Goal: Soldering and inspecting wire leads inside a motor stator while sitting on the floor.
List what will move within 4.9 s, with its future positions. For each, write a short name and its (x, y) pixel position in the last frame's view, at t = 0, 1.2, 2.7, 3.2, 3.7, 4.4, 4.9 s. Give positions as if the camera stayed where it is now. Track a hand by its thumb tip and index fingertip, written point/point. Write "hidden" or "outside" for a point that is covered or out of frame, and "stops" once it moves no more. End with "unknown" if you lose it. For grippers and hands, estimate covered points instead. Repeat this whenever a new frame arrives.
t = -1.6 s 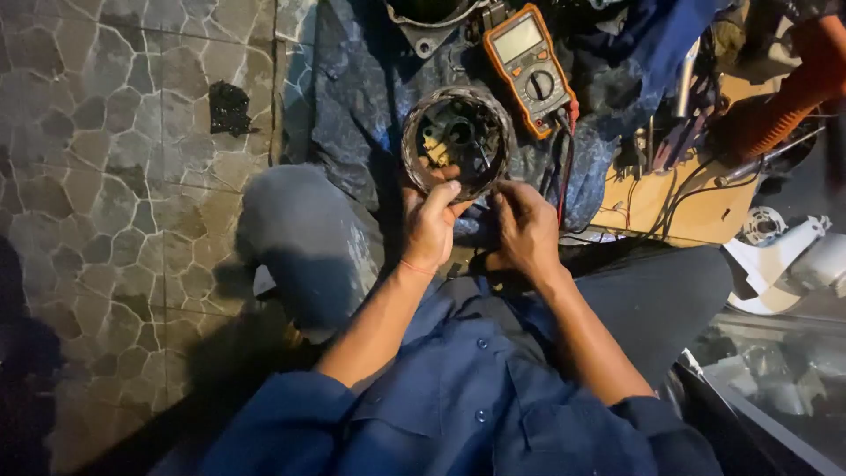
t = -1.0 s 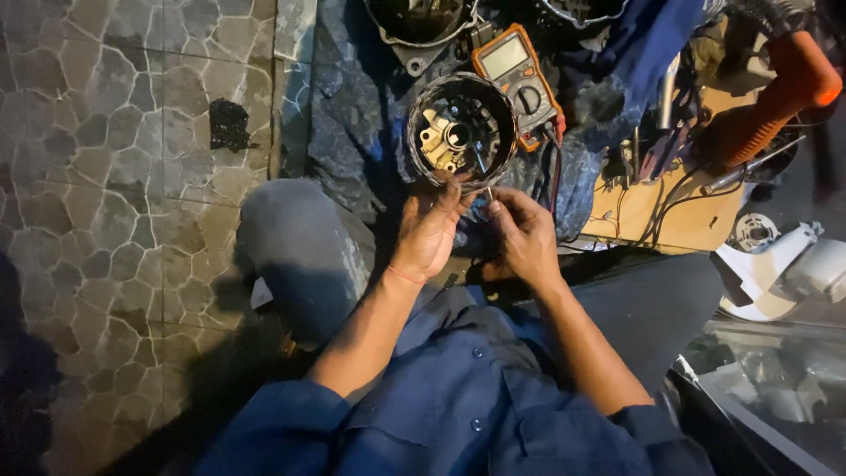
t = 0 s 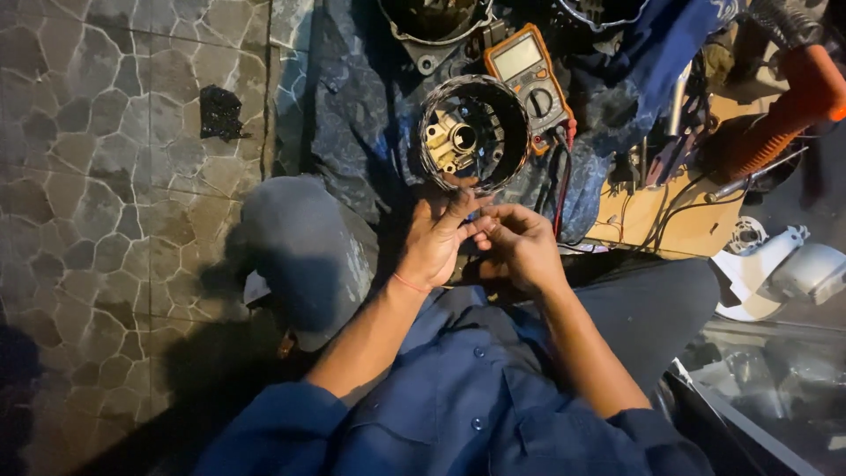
orange soldering gun: (806, 95) outside (544, 236) (536, 238) (544, 238) stops
left hand: (471, 189)/(473, 182) (464, 205)/(469, 190) (462, 198)/(467, 194) (457, 197)/(463, 192) (473, 206)/(476, 203) (471, 205)/(475, 195) (472, 203)/(475, 190)
right hand: (486, 223)/(486, 214) (802, 144)/(843, 123) (528, 245)/(531, 244) (519, 250)/(526, 243) (528, 244)/(533, 240) stops

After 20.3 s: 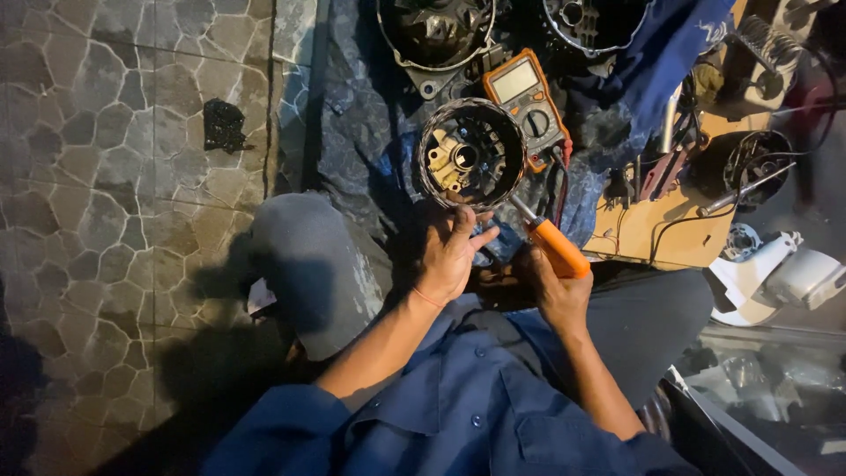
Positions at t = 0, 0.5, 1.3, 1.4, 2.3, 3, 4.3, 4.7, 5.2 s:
orange soldering gun: (559, 246) (555, 245) (551, 245) (552, 245) (553, 244) (554, 245) outside outside outside
left hand: (471, 214)/(468, 199) (468, 212)/(466, 196) (469, 214)/(466, 198) (469, 213)/(468, 197) (468, 211)/(466, 196) (469, 212)/(466, 194) (468, 222)/(476, 215) stops
right hand: (527, 253)/(536, 244) (527, 248)/(534, 245) (525, 249)/(530, 251) (523, 249)/(529, 248) (527, 248)/(532, 245) (527, 248)/(531, 241) (813, 163)/(845, 145) (789, 134)/(811, 115) (782, 135)/(793, 115)

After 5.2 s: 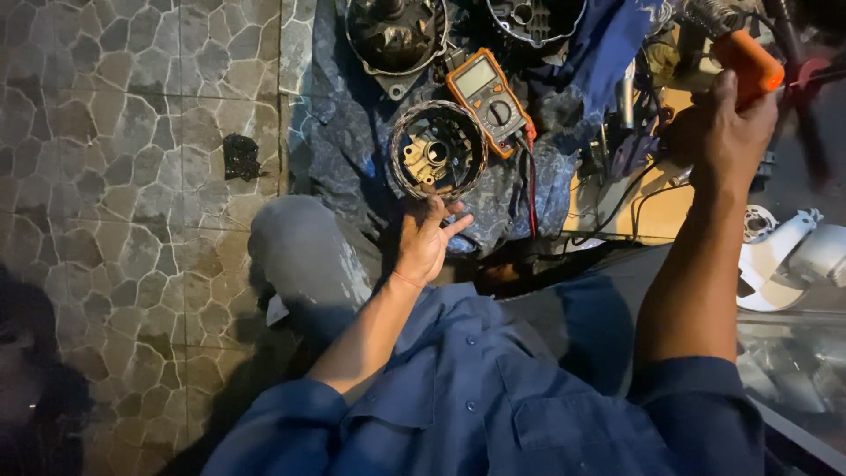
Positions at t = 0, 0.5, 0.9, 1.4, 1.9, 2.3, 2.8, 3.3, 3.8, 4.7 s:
round motor stator with copper windings: (438, 151) (436, 149) (433, 151) (436, 151) (437, 164) (433, 197) (429, 209) (430, 217) (427, 217) (424, 211)
orange soldering gun: (747, 69) (734, 88) stops
left hand: (435, 205)/(446, 197) (431, 203)/(445, 198) (432, 196)/(438, 190) (441, 194)/(436, 185) (437, 192)/(438, 195) (444, 240)/(424, 217) (435, 244)/(423, 244) (435, 256)/(419, 250) (423, 250)/(414, 248) (412, 243)/(404, 242)
right hand: (728, 79)/(736, 59) (707, 94)/(750, 83) (474, 209)/(473, 203) (466, 196)/(462, 201) (468, 206)/(471, 210) (474, 232)/(460, 236) (472, 234)/(454, 234) (469, 237)/(462, 245) (470, 243)/(465, 253) (500, 243)/(488, 243)

